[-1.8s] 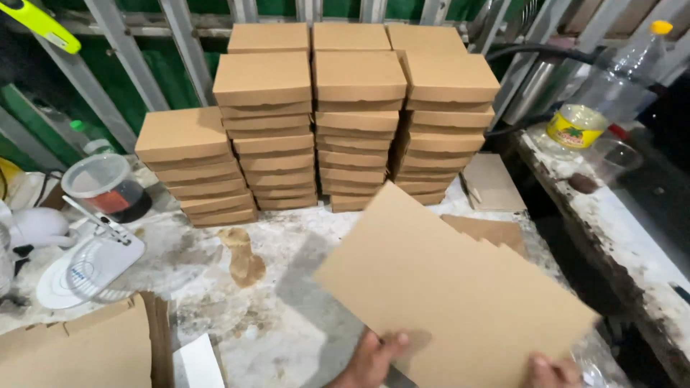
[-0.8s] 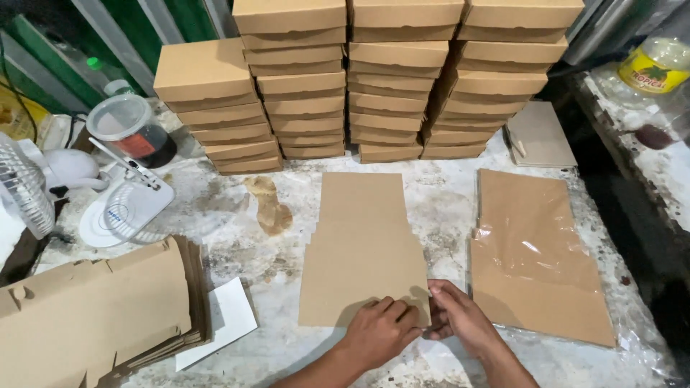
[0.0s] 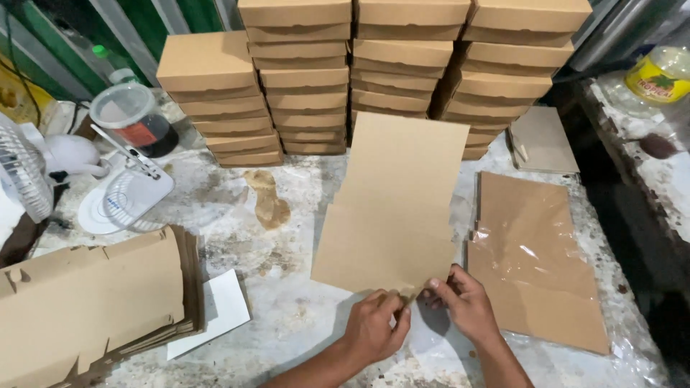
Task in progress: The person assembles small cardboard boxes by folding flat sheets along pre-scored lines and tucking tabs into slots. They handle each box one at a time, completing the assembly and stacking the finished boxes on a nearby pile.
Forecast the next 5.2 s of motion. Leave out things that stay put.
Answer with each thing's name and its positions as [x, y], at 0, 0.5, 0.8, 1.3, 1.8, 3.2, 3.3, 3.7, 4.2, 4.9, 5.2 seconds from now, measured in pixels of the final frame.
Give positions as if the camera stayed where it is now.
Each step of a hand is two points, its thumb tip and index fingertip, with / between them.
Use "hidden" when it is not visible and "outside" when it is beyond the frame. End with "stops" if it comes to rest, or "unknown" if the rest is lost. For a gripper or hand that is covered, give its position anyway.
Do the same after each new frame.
flat brown cardboard box blank: [394, 210] [413, 200] [399, 194] [391, 201] [379, 213] [379, 217] [381, 213] [380, 221] [383, 204] [401, 194] [374, 186]
left hand: [406, 310]/[396, 315] [417, 279]/[412, 292] [416, 275]/[409, 289] [424, 280]/[429, 279] [430, 285]/[426, 278] [423, 280]/[429, 282] [427, 281]/[422, 295] [427, 283]/[428, 285] [423, 278]/[429, 268] [427, 276]/[430, 267] [416, 261]/[423, 252]
right hand: [432, 280]/[432, 285] [452, 272]/[450, 283] [441, 281]/[440, 285] [437, 282]/[435, 283] [435, 287]/[433, 291] [439, 289]/[434, 284] [444, 289]/[441, 288] [443, 286]/[439, 282] [442, 282]/[441, 288] [446, 279]/[447, 279] [433, 261]/[430, 263]

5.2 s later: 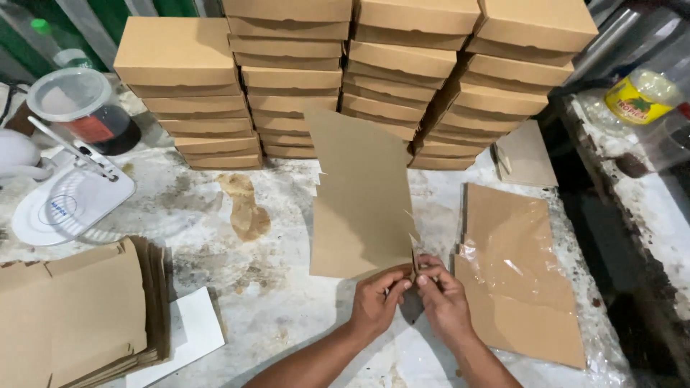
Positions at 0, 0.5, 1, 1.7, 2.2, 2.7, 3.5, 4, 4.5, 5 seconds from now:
flat brown cardboard box blank: [362, 198] [378, 191] [386, 197] [375, 200] [377, 195] [382, 204] [458, 185] [434, 194] [428, 203] [408, 209]
left hand: [406, 281]/[413, 271] [400, 279]/[400, 284] [403, 286]/[401, 295] [398, 282]/[399, 289] [403, 276]/[391, 298] [400, 281]/[388, 289] [376, 256]/[359, 228] [374, 263]/[378, 243] [363, 261]/[369, 238] [395, 277]/[394, 285]
right hand: [422, 278]/[418, 280] [405, 286]/[419, 270] [406, 290]/[419, 276] [409, 289]/[409, 286] [406, 287]/[409, 269] [430, 271]/[433, 255] [484, 257]/[494, 249] [406, 295]/[403, 270] [432, 282]/[423, 264] [423, 280]/[416, 273]

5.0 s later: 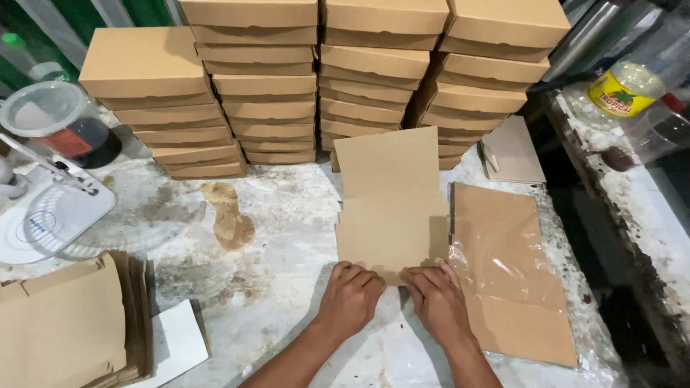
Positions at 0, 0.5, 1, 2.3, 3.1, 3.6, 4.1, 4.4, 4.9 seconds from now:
flat brown cardboard box blank: [392, 211] [370, 216] [373, 215] [383, 224] [386, 218] [388, 227] [466, 237] [431, 214] [405, 207]
left hand: [380, 281]/[380, 289] [374, 273]/[373, 273] [375, 273]/[363, 258] [367, 273]/[335, 249] [387, 296]/[381, 297] [387, 319]/[380, 318] [382, 285]/[380, 278] [375, 276]/[381, 278] [380, 287]/[376, 292]
right hand: [410, 283]/[403, 276] [422, 274]/[429, 254] [432, 270]/[431, 264] [395, 313]/[389, 294] [404, 291]/[410, 290] [403, 319]/[407, 318] [406, 282]/[407, 285] [402, 285]/[406, 274] [407, 279]/[402, 277]

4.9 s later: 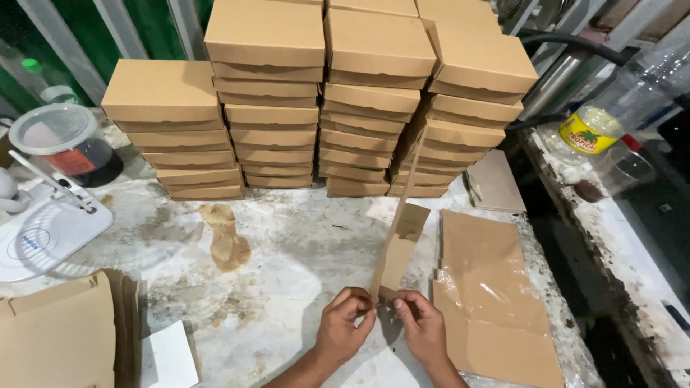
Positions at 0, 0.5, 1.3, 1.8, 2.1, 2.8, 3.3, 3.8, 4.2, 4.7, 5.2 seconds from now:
flat brown cardboard box blank: [397, 232] [474, 283] [374, 226] [383, 220] [420, 246] [467, 274] [445, 262] [439, 261] [434, 263] [440, 262] [444, 260]
right hand: [398, 302]/[394, 300] [416, 325]/[412, 327] [402, 296]/[411, 307] [398, 302]/[399, 298] [393, 304]/[391, 303] [385, 314]/[384, 323] [383, 314]/[386, 314] [384, 314]/[384, 321] [382, 313]/[381, 319] [384, 314]/[387, 319] [391, 311]/[388, 317]

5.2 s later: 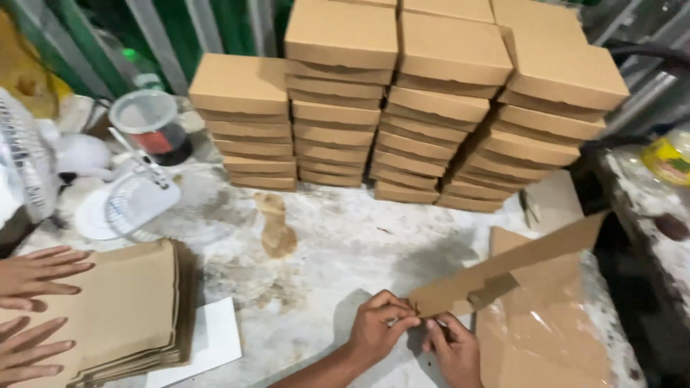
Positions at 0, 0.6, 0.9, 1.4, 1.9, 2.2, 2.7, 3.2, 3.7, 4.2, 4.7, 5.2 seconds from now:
flat brown cardboard box blank: [496, 276] [480, 274] [461, 257] [461, 255] [448, 245] [450, 248] [470, 257] [471, 257] [465, 261] stops
left hand: [420, 315]/[418, 313] [426, 326]/[414, 325] [427, 328]/[408, 317] [426, 327]/[404, 328] [381, 293]/[373, 294] [380, 296]/[377, 297] [384, 292]/[387, 261] [393, 291]/[395, 272] [406, 299]/[397, 293] [401, 298]/[382, 306] [394, 293]/[376, 303] [394, 299]/[382, 303]
right hand: [431, 320]/[427, 325] [427, 324]/[428, 334] [427, 325]/[426, 333] [421, 323]/[420, 314] [458, 333]/[465, 326] [489, 317]/[518, 296] [453, 316]/[492, 292] [456, 319]/[491, 293] [471, 318]/[494, 288] stops

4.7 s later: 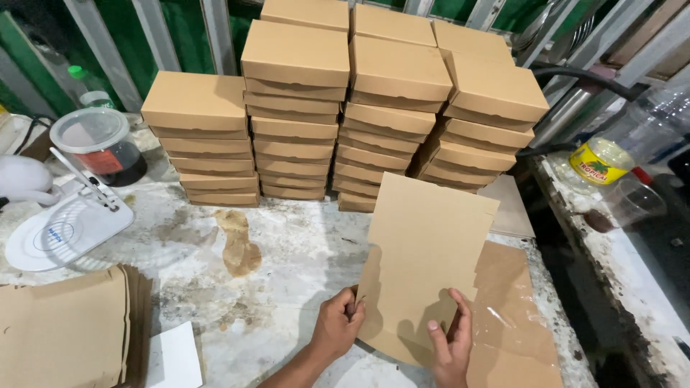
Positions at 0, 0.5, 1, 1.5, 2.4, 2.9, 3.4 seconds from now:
flat brown cardboard box blank: [424, 269] [422, 270] [423, 269] [425, 265] [385, 230] [385, 250] [420, 252]
left hand: [362, 304]/[344, 316] [362, 309]/[350, 315] [364, 312]/[352, 314] [357, 312]/[354, 309] [441, 246]/[421, 261] [417, 243]/[404, 266] [425, 248]/[421, 249]
right hand: [434, 322]/[452, 293] [432, 323]/[452, 294] [431, 322]/[452, 293] [435, 328]/[464, 302] [464, 285]/[452, 265] [451, 279]/[430, 263] [472, 272]/[476, 274]

